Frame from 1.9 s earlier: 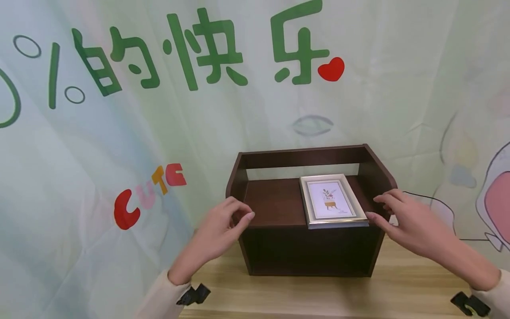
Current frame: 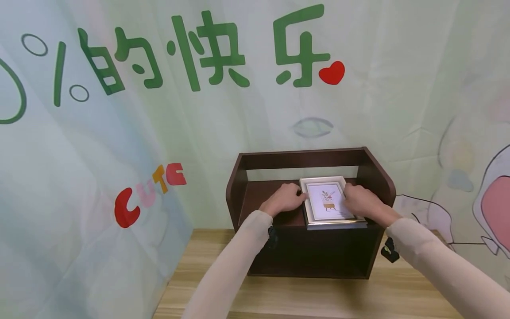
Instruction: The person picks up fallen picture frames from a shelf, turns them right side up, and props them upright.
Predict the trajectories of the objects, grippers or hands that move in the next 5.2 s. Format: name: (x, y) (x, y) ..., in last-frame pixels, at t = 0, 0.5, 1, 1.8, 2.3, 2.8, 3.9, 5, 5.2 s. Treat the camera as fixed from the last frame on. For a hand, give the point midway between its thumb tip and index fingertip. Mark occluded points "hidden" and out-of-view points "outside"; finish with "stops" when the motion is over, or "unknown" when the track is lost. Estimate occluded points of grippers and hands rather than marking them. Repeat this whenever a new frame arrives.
silver picture frame with flower print: (330, 201) (327, 201) (325, 195) (316, 183) (314, 179) (316, 181) (311, 183) (307, 182) (306, 182)
left hand: (294, 198) (290, 195) (291, 182) (281, 172) (279, 170) (280, 175) (275, 176) (285, 167) (287, 166)
right hand: (334, 195) (332, 193) (333, 183) (331, 170) (328, 169) (329, 177) (324, 188) (304, 200) (299, 201)

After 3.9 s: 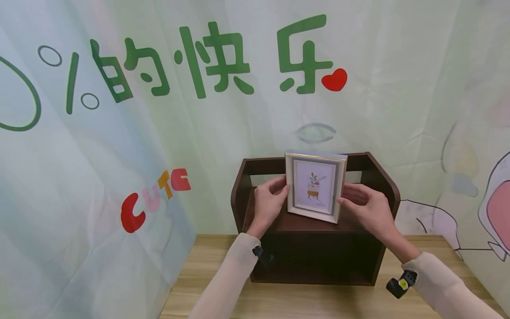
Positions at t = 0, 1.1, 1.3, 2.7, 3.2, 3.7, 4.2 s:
silver picture frame with flower print: (315, 187) (311, 186) (310, 186) stops
left hand: (280, 180) (289, 171) (291, 170) (297, 170) (299, 173) (299, 172) (303, 172)
right hand: (328, 192) (309, 204) (304, 205) (295, 207) (299, 202) (302, 197) (301, 195)

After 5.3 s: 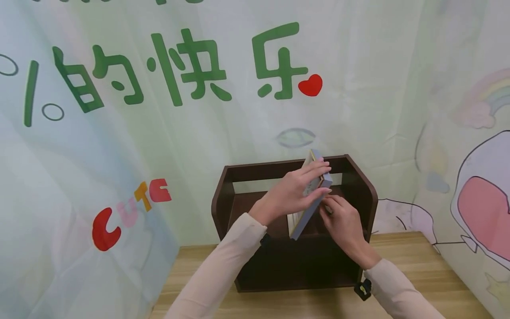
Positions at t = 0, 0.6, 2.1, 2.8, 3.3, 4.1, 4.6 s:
left hand: (318, 182) (321, 179) (292, 172) (284, 173) (277, 179) (267, 188) (267, 189)
right hand: (309, 203) (311, 205) (297, 210) (309, 206) (320, 198) (317, 185) (316, 184)

